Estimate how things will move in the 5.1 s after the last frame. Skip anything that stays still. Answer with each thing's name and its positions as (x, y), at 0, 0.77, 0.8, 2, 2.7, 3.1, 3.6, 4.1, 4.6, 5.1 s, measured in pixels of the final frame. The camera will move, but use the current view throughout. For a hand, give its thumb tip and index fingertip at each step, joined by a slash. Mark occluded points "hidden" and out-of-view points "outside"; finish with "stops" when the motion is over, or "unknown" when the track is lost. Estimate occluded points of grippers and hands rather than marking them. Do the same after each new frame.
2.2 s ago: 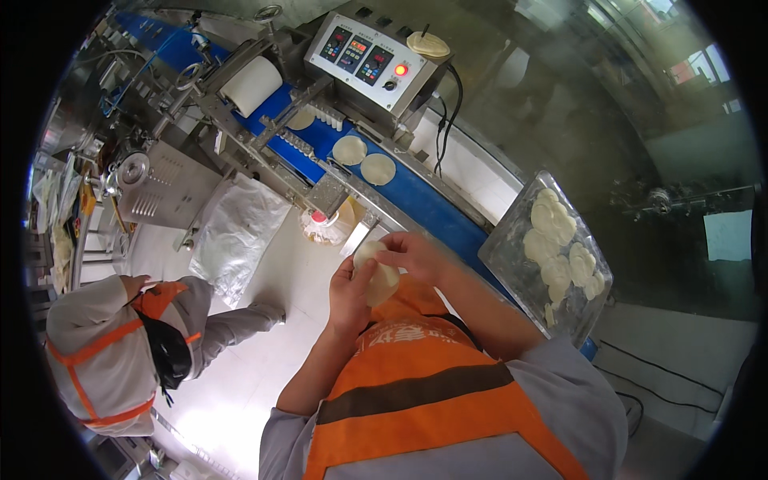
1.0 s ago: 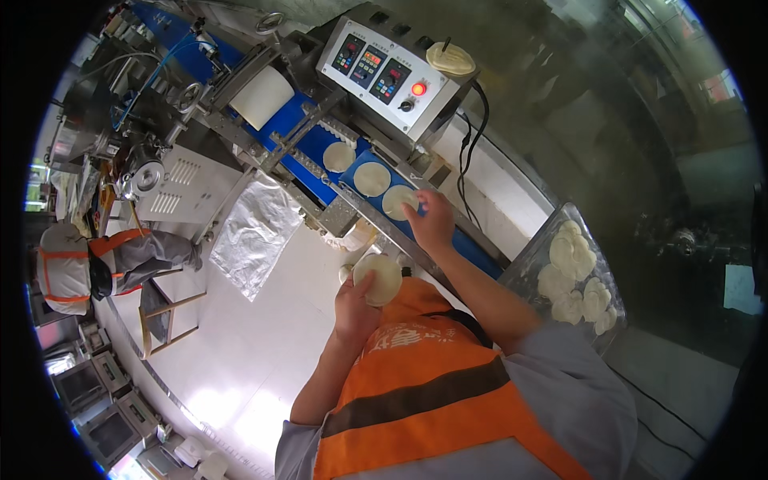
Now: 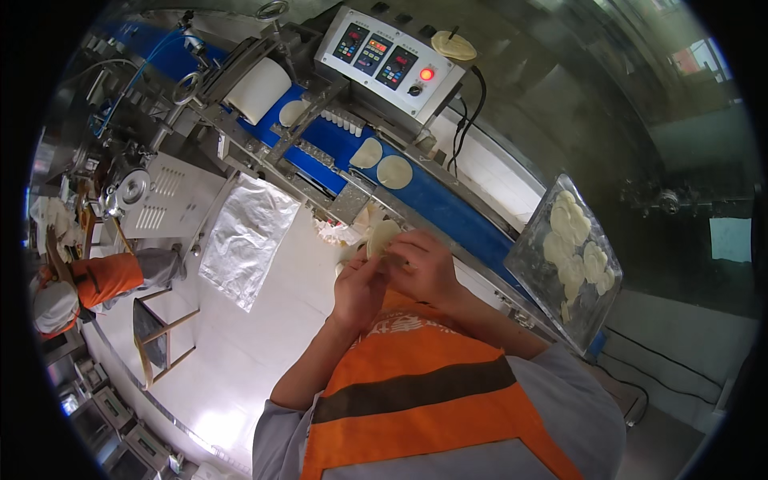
round dough wrapper: (383, 240) (411, 183) (411, 183) (382, 150) stops
round dough wrapper: (383, 240) (376, 241) (376, 240) (400, 187) (401, 177) (403, 157) stops
small stack of dough wrappers: hidden hidden hidden hidden hidden hidden (564, 219) (564, 219) (560, 220) (537, 216)
left hand: (374, 255)/(389, 237) (366, 248)/(371, 237) (366, 247)/(370, 236) (366, 239)/(366, 228) (357, 250)/(358, 237) (354, 251)/(357, 236) (393, 253)/(393, 242) (419, 250)/(418, 240) (434, 247)/(435, 239) (463, 219)/(470, 218)
right hand: (390, 264)/(394, 247) (415, 184)/(417, 179) (414, 183)/(417, 177) (408, 191)/(411, 191) (410, 179)/(419, 175) (405, 193)/(415, 187) (547, 228)/(551, 229) (551, 219)/(558, 207) (560, 215)/(562, 216) (545, 205)/(536, 203)

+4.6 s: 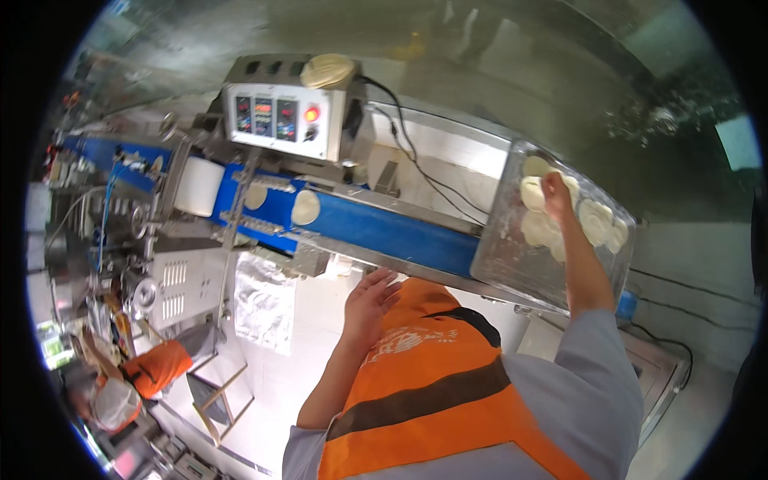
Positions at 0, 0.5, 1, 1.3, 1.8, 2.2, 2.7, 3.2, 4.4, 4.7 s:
round dough wrapper: hidden hidden (495, 210) (495, 216) (392, 222) (319, 209) (276, 224) stops
round dough wrapper: hidden hidden hidden hidden hidden hidden hidden (264, 304) (303, 218) (259, 226)
small stack of dough wrappers: (536, 192) (462, 229) (379, 292) (365, 286) (339, 305) (311, 321) (285, 311) (296, 289) (285, 305) (283, 296)
left hand: (381, 283)/(385, 272) (395, 250)/(410, 241) (375, 274)/(386, 265) (356, 271)/(369, 261) (344, 294)/(350, 280) (317, 312)/(327, 299) (288, 300)/(306, 282) (319, 288)/(334, 273) (298, 306)/(303, 289) (303, 297)/(307, 278)
right hand: (542, 182)/(544, 181) (493, 196)/(483, 196) (491, 197)/(508, 190) (491, 206)/(503, 203) (386, 212)/(393, 208) (326, 201)/(337, 202) (305, 274)/(308, 258) (331, 292)/(331, 281) (323, 205)/(338, 198) (318, 254)/(327, 249)

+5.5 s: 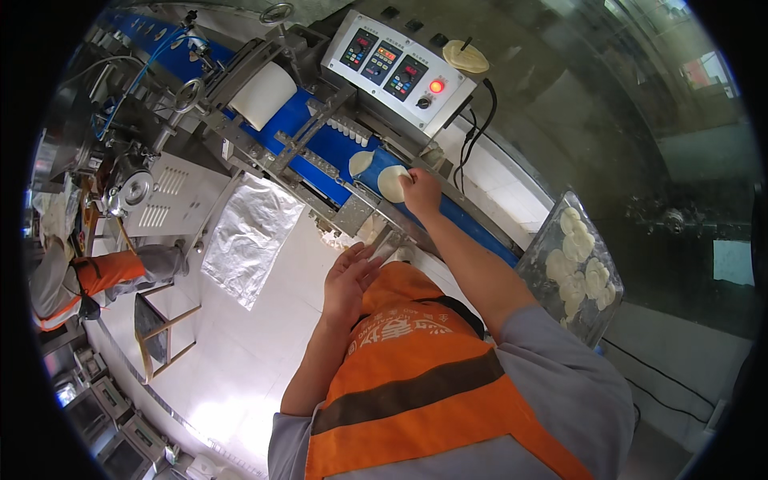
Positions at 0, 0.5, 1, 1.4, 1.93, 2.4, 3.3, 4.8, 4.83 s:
round dough wrapper: hidden hidden hidden hidden hidden (583, 294) (425, 219) (373, 161) (373, 161)
round dough wrapper: (606, 295) (606, 295) (606, 295) (606, 295) (606, 295) (568, 288) (398, 301) (370, 245) (372, 238)
left hand: (363, 261)/(363, 245) (354, 260)/(358, 244) (420, 272)/(422, 261) (448, 284)/(445, 272) (486, 293)/(487, 285) (533, 274)/(541, 273) (395, 292)/(402, 276) (353, 243)/(362, 232) (354, 243)/(361, 231)
right hand: (402, 177)/(408, 175) (413, 207)/(422, 200) (563, 288)/(562, 290) (591, 299)/(585, 308) (601, 295)/(599, 301) (553, 291)/(556, 278) (435, 199)/(428, 200) (371, 239)/(373, 232) (373, 236)/(375, 228)

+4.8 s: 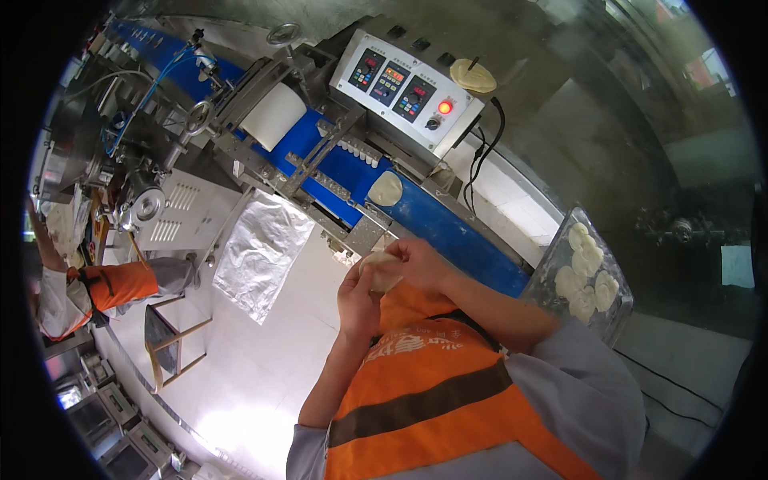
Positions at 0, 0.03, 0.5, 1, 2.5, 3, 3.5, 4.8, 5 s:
round dough wrapper: (382, 270) (384, 263) (403, 202) (425, 194) (425, 194) (425, 194) (425, 194) hidden hidden
bunch of overlapping dough wrappers: (605, 290) (605, 290) (605, 290) (605, 290) (620, 311) (580, 325) (509, 321) (395, 314) (391, 318)
round dough wrapper: hidden hidden hidden hidden hidden hidden hidden (395, 203) (384, 224)
left hand: (365, 266)/(374, 255) (366, 266)/(373, 254) (356, 286)/(359, 274) (369, 282)/(377, 274) (567, 312)/(564, 308) (565, 296)/(582, 303) (500, 304)/(515, 299) (355, 320)/(380, 292) (349, 311)/(386, 284)
right hand: (382, 261)/(385, 254) (384, 258)/(386, 250) (405, 200)/(416, 193) (427, 253)/(436, 247) (621, 310)/(618, 300) (579, 325)/(592, 315) (534, 298)/(531, 292) (400, 207)/(408, 197) (408, 301)/(407, 283)

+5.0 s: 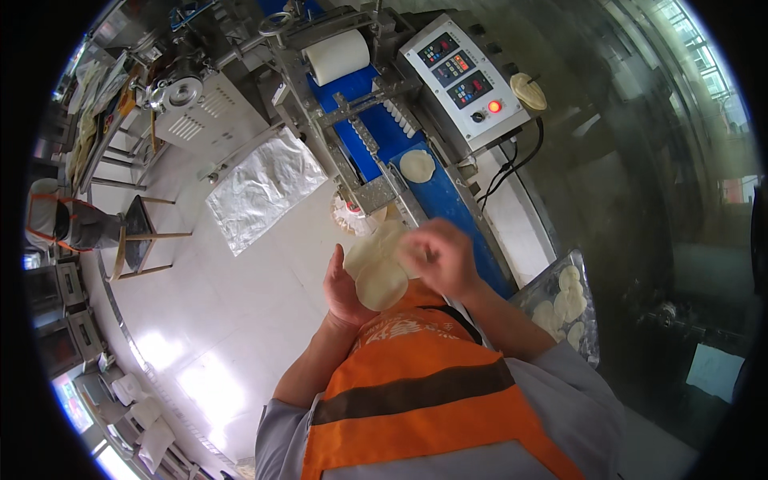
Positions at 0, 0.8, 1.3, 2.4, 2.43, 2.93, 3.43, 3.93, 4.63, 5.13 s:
bunch of overlapping dough wrappers: (378, 266) (394, 264) (377, 252) (401, 256) (400, 256) (375, 256) (365, 240) (403, 224) (381, 236) (374, 237)
round dough wrapper: hidden (443, 226) (428, 173) (410, 153) (410, 153) (410, 153) (410, 153) (410, 153) hidden hidden
round dough wrapper: hidden hidden hidden (425, 212) (430, 209) (423, 176) (409, 147) stops
round dough wrapper: hidden hidden hidden hidden hidden hidden hidden (404, 223) (434, 186) (419, 166)
left hand: (340, 245)/(385, 234) (369, 258)/(400, 242) (347, 254)/(377, 235) (397, 257)/(409, 243) (399, 260)/(409, 245) (373, 257)/(381, 244) (363, 244)/(373, 227) (376, 237)/(402, 223) (373, 237)/(381, 230) (371, 245)/(370, 233)
right hand: (402, 254)/(407, 236) (462, 214)/(451, 209) (435, 176)/(435, 182) (445, 212)/(431, 205) (454, 206)/(437, 199) (430, 173)/(438, 173) (411, 198)/(418, 189) (404, 252)/(413, 239) (440, 175)/(435, 171) (425, 163)/(432, 160)

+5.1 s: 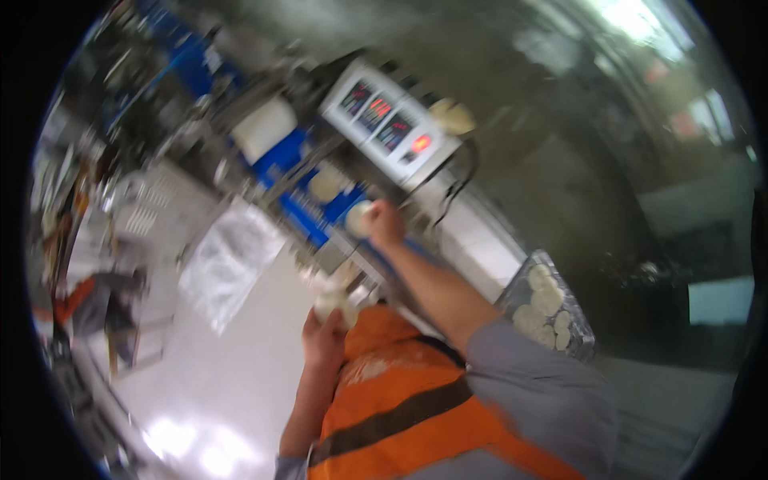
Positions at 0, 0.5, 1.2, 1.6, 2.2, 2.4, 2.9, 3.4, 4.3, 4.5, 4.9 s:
bunch of overlapping dough wrappers: (335, 308) (356, 293) (384, 242) (364, 223) (371, 219) (371, 219) (371, 219) (371, 219) hidden hidden hidden
clump of dough wrappers: (541, 340) (541, 340) (541, 340) (541, 340) (541, 340) (541, 340) (541, 340) (538, 338) (531, 335) (522, 335) (533, 350)
left hand: (337, 312)/(333, 300) (346, 299)/(350, 293) (338, 307)/(336, 297) (336, 311)/(332, 300) (354, 320)/(357, 309) (390, 331)/(393, 322) (446, 353)/(447, 346) (477, 361)/(479, 355) (490, 370)/(491, 362) stops
right hand: (367, 213)/(373, 208) (358, 293)/(359, 282) (389, 232)/(393, 229) (368, 220)/(374, 211) (412, 315)/(413, 309) (483, 337)/(482, 334) (528, 349)/(536, 351) (537, 340)/(546, 331) (529, 331)/(545, 325) (526, 336)/(532, 329) (528, 351)/(533, 339)

